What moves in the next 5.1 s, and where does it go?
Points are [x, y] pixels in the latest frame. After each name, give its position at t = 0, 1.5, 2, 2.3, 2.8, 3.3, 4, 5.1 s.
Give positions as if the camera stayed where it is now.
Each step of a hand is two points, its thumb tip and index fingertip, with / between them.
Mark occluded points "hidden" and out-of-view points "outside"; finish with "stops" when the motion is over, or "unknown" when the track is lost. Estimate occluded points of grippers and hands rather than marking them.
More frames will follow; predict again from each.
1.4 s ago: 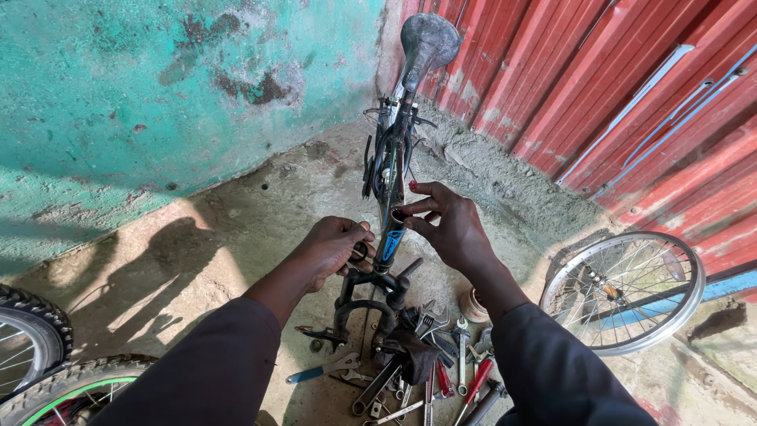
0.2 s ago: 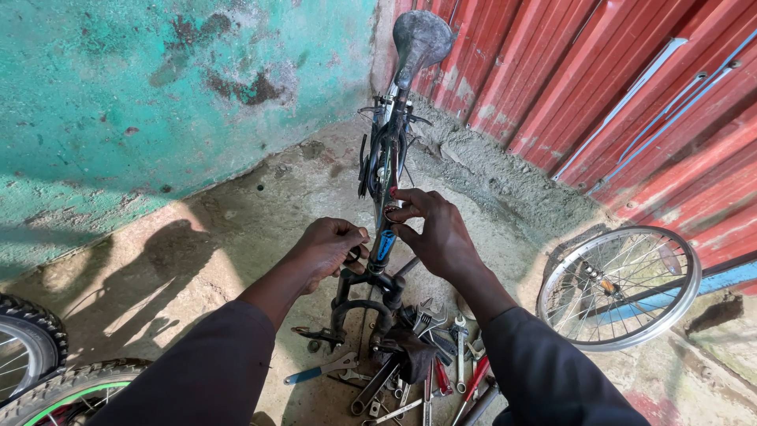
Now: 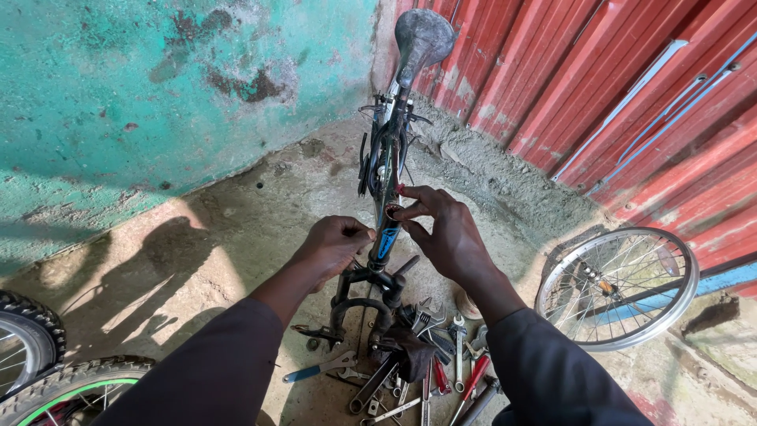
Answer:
left hand: [366, 228]/[368, 235] [399, 233]/[392, 213] [401, 234]/[393, 213] [394, 222]/[374, 214] [363, 240]/[351, 220] [365, 257]/[361, 233] [366, 258]/[362, 236] [368, 257]/[366, 238]
right hand: [408, 228]/[398, 192] [406, 222]/[389, 197] [412, 222]/[404, 181] [403, 229]/[395, 188] [400, 245]/[397, 198] [417, 226]/[396, 208] [428, 217]/[396, 204] [423, 222]/[398, 206]

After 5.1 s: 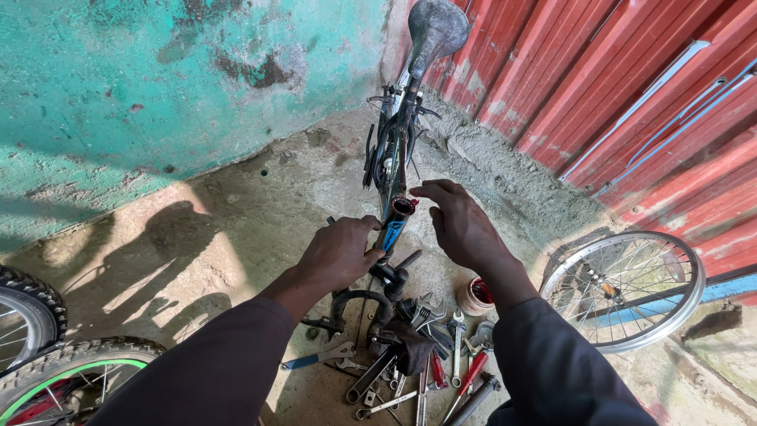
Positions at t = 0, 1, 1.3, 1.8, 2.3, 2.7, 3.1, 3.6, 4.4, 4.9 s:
right hand: [438, 213]/[413, 196] [418, 219]/[401, 194] [387, 228]/[388, 191] [385, 242]/[398, 204] [384, 232]/[393, 204] [396, 245]/[404, 201] [400, 251]/[414, 204] [402, 250]/[410, 209] [404, 244]/[413, 212] [391, 234]/[405, 208]

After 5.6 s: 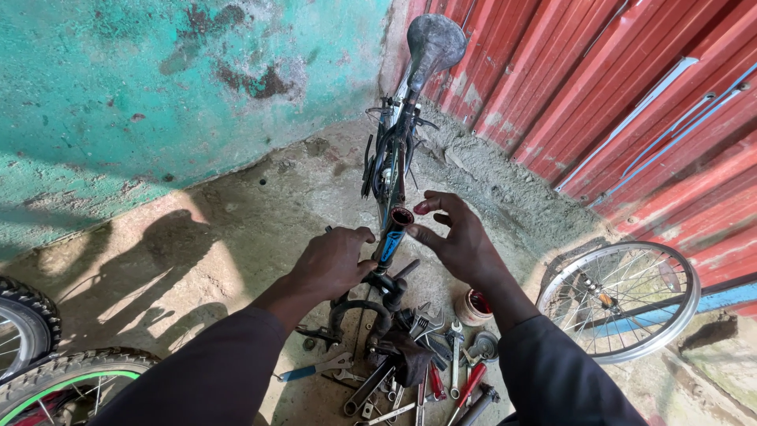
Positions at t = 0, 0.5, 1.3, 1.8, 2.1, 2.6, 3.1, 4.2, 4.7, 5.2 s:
small metal headset bearing rings: hidden [323, 253] [360, 262] stops
left hand: [374, 259]/[371, 240] [339, 254]/[335, 248] [362, 270]/[358, 260] [367, 271]/[364, 261] stops
right hand: [406, 229]/[419, 212] [419, 245]/[414, 241] [428, 271]/[436, 252] [411, 288]/[407, 273] [400, 295]/[390, 279] [398, 290]/[393, 272] [404, 287]/[397, 271] [397, 299]/[394, 281] [396, 294]/[390, 280] [408, 291]/[405, 273]

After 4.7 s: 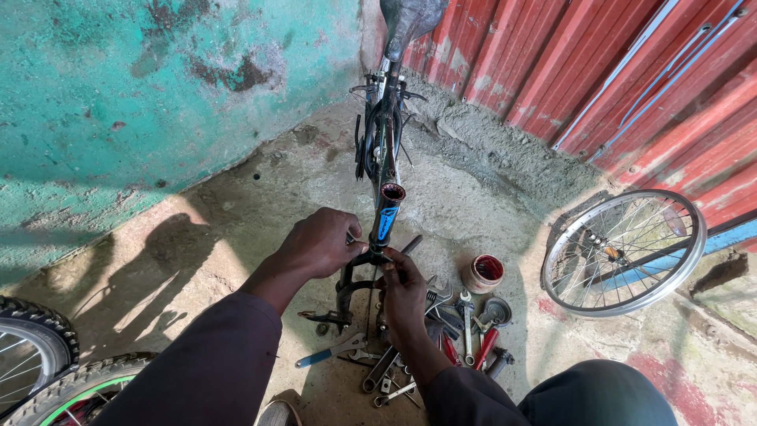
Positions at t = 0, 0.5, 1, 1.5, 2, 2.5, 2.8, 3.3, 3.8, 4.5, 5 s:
small metal headset bearing rings: [354, 239] [354, 240] [355, 239] [354, 239] [353, 238] [355, 237] [355, 238] [355, 241] [407, 276] [469, 316] [461, 317]
left hand: [362, 247]/[358, 237] [362, 243]/[359, 235] [363, 246]/[358, 238] [363, 244]/[358, 235] [361, 245]/[357, 236] [364, 244]/[358, 235] [364, 246]/[360, 237] [362, 247]/[359, 239] [457, 243]/[455, 253] [460, 302]/[476, 302] [455, 304]/[467, 303]
right hand: [391, 265]/[384, 252] [403, 261]/[399, 244] [412, 256]/[410, 244] [426, 259]/[409, 260] [426, 254]/[403, 250] [397, 269]/[390, 251] [384, 272]/[371, 259] [394, 261]/[380, 251] [469, 194]/[470, 196] [497, 315]/[494, 286] [478, 300]/[493, 289]

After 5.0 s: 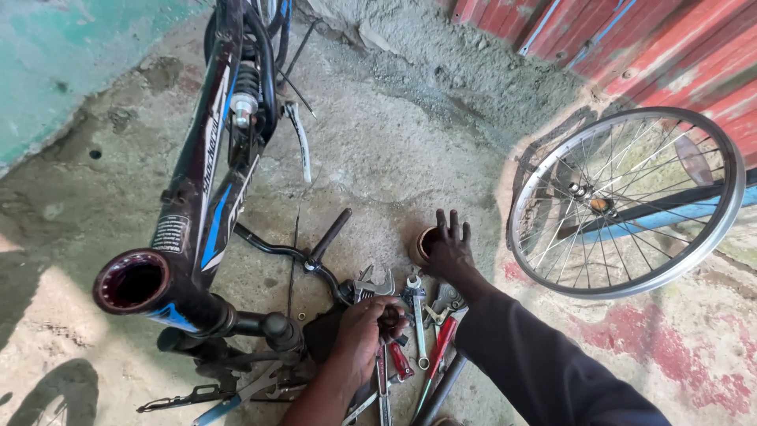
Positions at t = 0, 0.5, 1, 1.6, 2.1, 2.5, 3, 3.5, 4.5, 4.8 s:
left hand: [382, 305]/[396, 300] [383, 310]/[399, 314] [357, 266]/[373, 286] [374, 311]/[391, 308] [375, 315]/[392, 310] [374, 321]/[389, 319] [384, 325]/[379, 340] [233, 252]/[227, 263] [179, 235]/[180, 248] [180, 235]/[180, 248]
right hand: [419, 274]/[435, 256] [435, 269]/[433, 258] [436, 257]/[432, 235] [430, 252]/[421, 246] [436, 243]/[434, 238] [446, 265]/[436, 245] [410, 262]/[406, 243] [280, 264]/[277, 246] [259, 245]/[261, 222] [252, 253]/[252, 226]

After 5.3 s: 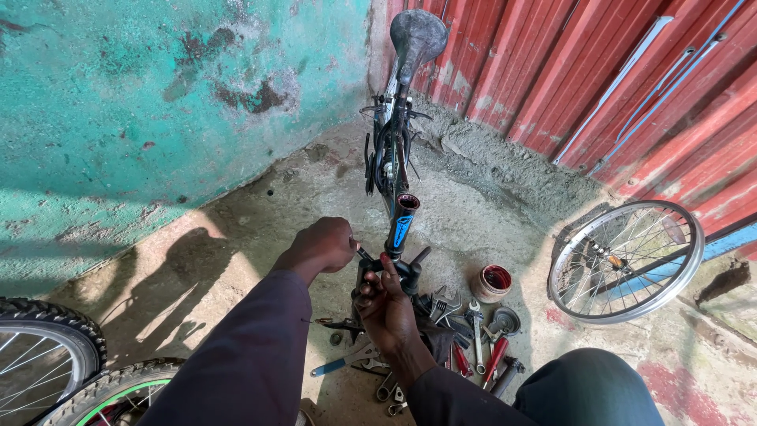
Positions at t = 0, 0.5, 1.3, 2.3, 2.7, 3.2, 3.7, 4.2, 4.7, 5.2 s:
left hand: [349, 240]/[344, 254] [351, 243]/[346, 254] [356, 239]/[344, 249] [348, 257]/[342, 270] [347, 258]/[341, 272] [350, 257]/[343, 269] [349, 256]/[344, 267] [350, 257]/[341, 264] [353, 259]/[344, 265] [325, 261]/[328, 270]
right hand: [384, 274]/[383, 257] [384, 266]/[383, 248] [385, 287]/[385, 230] [404, 245]/[393, 244] [396, 251]/[386, 248] [392, 251]/[384, 252] [401, 253]/[388, 251] [424, 244]/[409, 238] [448, 167]/[433, 158] [385, 225]/[369, 238]

